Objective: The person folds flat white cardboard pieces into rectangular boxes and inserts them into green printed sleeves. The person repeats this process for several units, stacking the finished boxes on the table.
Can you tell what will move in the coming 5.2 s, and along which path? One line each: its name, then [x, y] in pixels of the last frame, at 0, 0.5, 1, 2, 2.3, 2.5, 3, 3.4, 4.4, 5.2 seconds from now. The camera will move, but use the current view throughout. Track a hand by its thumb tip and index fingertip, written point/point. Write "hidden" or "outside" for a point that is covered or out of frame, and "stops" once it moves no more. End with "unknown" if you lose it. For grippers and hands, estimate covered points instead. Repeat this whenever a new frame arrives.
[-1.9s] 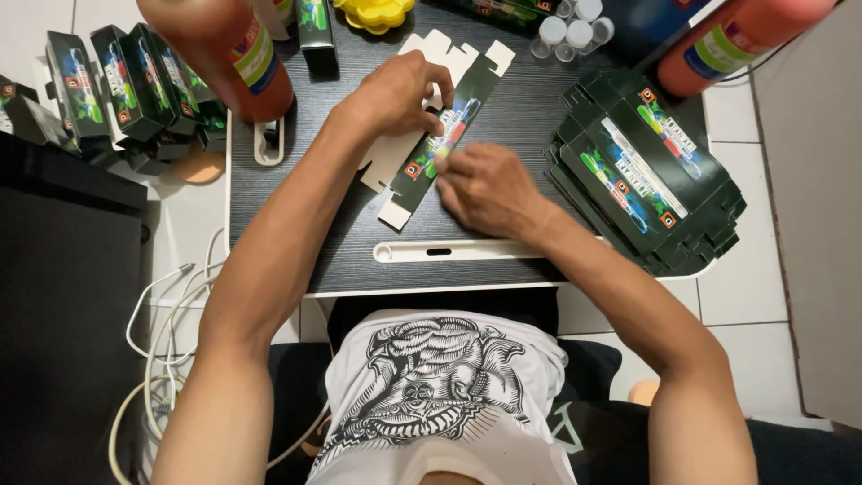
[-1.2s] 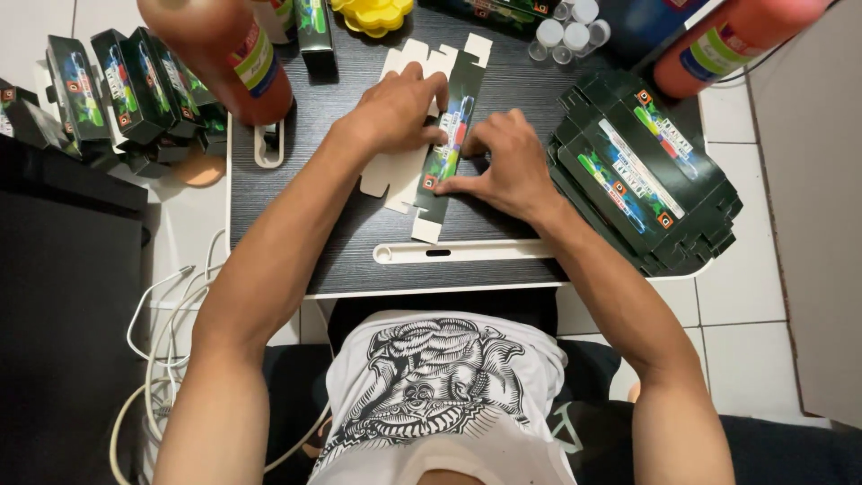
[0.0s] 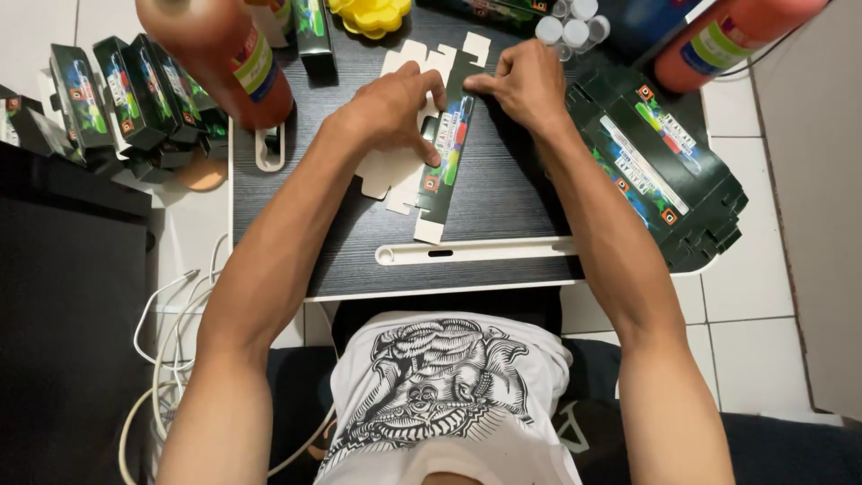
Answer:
left hand: [435, 168]/[440, 109] [436, 168]/[437, 109] [437, 169]/[437, 109] [434, 170]/[439, 109] [464, 163]/[430, 100] [473, 134]/[434, 100] [468, 124]/[440, 119] [452, 107]/[435, 92] [441, 155]/[444, 89] [443, 170]/[443, 90]
right hand: [461, 82]/[508, 92] [448, 139]/[491, 137] [437, 202]/[483, 186] [463, 82]/[506, 87] [474, 87]/[505, 97] [478, 99]/[504, 105] [487, 95]/[504, 102] [462, 105]/[480, 66] [466, 74]/[500, 85] [447, 193]/[486, 190]

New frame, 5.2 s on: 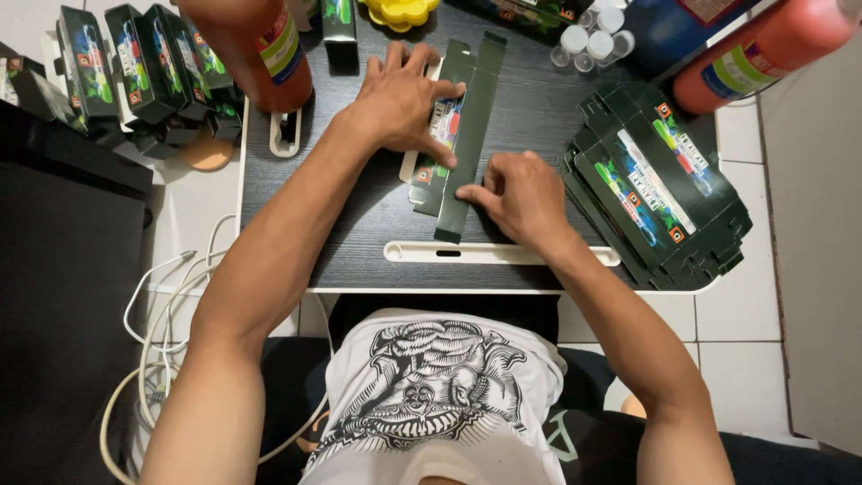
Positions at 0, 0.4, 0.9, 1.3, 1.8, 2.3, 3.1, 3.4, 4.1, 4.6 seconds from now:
green printed cardboard box blank with white inside: [454, 132] [454, 134] [453, 133] [454, 132] [454, 132] [454, 133] [456, 130] [460, 135] [466, 138] [477, 107]
left hand: [456, 170]/[462, 90] [453, 177]/[462, 90] [452, 179]/[461, 92] [450, 179]/[456, 73] [451, 178]/[459, 79] [452, 178]/[457, 82] [473, 112]/[440, 29] [480, 113]/[439, 37] [475, 112]/[459, 108] [482, 58]/[474, 70]
right hand: [458, 193]/[498, 193] [458, 190]/[504, 168] [471, 122]/[519, 113] [479, 83]/[529, 102] [483, 75]/[527, 102] [463, 152]/[509, 164] [458, 159]/[501, 162] [452, 168]/[484, 143] [465, 146]/[482, 137] [523, 97]/[513, 78]

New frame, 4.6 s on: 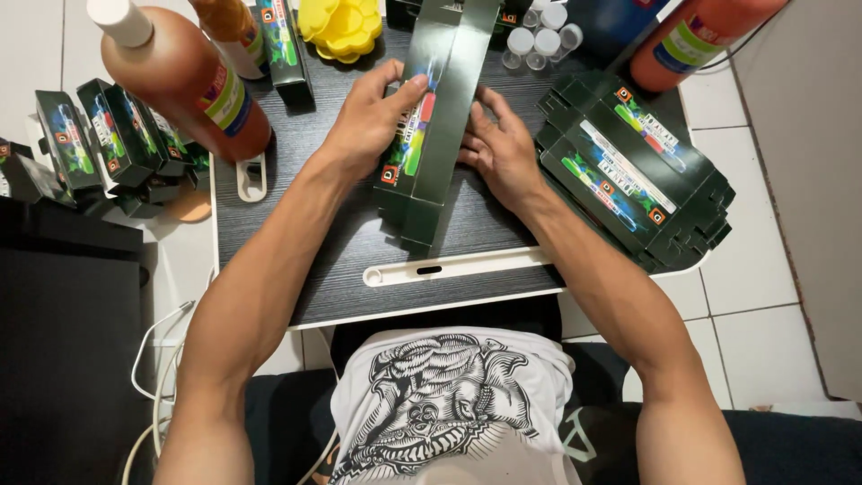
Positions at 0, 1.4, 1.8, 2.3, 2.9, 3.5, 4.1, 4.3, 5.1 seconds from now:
green printed cardboard box blank with white inside: [431, 124] [411, 151] stops
left hand: [426, 78]/[420, 90] [442, 168]/[430, 104] [442, 176]/[436, 107] [435, 199]/[430, 102] [432, 212]/[433, 101] [432, 212]/[436, 103] [432, 213]/[435, 103] [433, 210]/[435, 103] [430, 206]/[430, 99]
right hand: [473, 108]/[464, 90] [461, 114]/[468, 103] [435, 81]/[464, 94] [436, 149]/[480, 146] [439, 213]/[483, 192] [437, 135]/[486, 114] [439, 85]/[481, 98] [443, 79]/[481, 96] [439, 206]/[483, 203]

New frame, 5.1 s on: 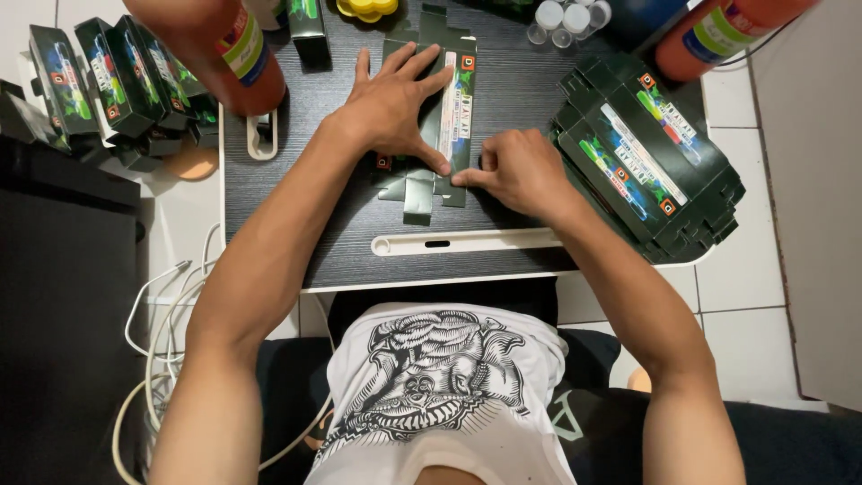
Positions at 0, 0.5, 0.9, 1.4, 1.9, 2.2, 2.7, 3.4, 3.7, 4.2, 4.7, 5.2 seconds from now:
green printed cardboard box blank with white inside: [427, 119] [433, 124] [453, 131] [465, 105] [447, 88] [414, 104] [405, 110] stops
left hand: [445, 179]/[452, 70] [439, 68]/outside [428, 51]/[401, 17] [423, 14]/outside [446, 133]/[439, 133] [454, 135]/[459, 134] [463, 145]/[449, 136] [453, 158]/[430, 118] [453, 157]/[428, 119] [442, 155]/[425, 122] [437, 138]/[428, 131] [443, 166]/[430, 125]
right hand: [452, 181]/[498, 181] [457, 115]/[475, 83] [462, 100]/[474, 83] [517, 115]/[498, 85] [502, 69]/[497, 46] [489, 112]/[493, 99] [466, 119]/[482, 91] [456, 114]/[489, 87] [468, 77]/[499, 83] [450, 124]/[489, 130] [426, 201]/[471, 191] [445, 135]/[480, 130]

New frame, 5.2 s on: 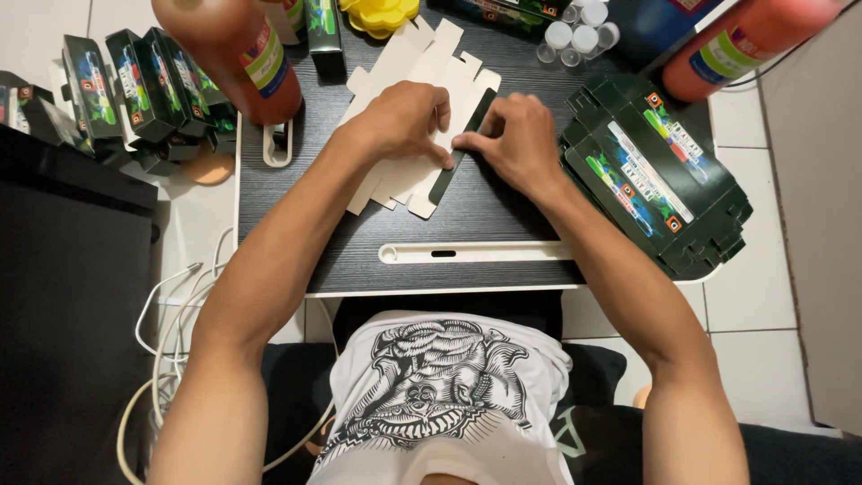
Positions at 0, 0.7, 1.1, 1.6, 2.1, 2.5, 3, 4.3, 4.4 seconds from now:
green printed cardboard box blank with white inside: [414, 119] [413, 118] [410, 118] [410, 118] [429, 118] [459, 97] [474, 130] [486, 127] [483, 127]
left hand: [450, 172]/[440, 132] [451, 171]/[439, 131] [450, 134]/[440, 131] [475, 129]/[437, 134] [487, 124]/[477, 133] [446, 43]/outside [489, 88]/[457, 40] [441, 39]/[439, 25] [437, 44]/[444, 27]
right hand: [453, 142]/[488, 138] [467, 107]/[505, 117] [454, 143]/[491, 153] [433, 182]/[478, 183] [497, 104]/[540, 77] [511, 64]/[511, 39] [490, 72]/[513, 18] [516, 78]/[525, 49] [514, 79]/[525, 51]

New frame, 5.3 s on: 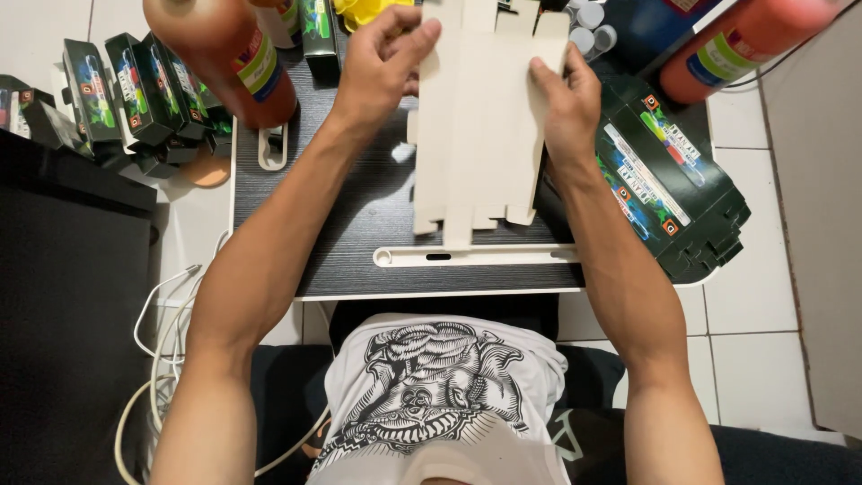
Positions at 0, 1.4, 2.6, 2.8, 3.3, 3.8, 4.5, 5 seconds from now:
green printed cardboard box blank with white inside: [482, 119] [449, 162] stops
left hand: [434, 29]/[437, 27] [437, 97]/[428, 92] [422, 129]/[415, 137] [417, 124]/[408, 136] [438, 129]/[403, 122] [430, 126]/[430, 116] [428, 128]/[388, 101] [430, 134]/[424, 84]
right hand: [533, 62]/[533, 41] [497, 112]/[497, 89] [490, 132]/[479, 104] [496, 126]/[488, 103] [502, 111]/[520, 122] [451, 139]/[441, 106] [483, 125]/[489, 69] [474, 133]/[465, 76]

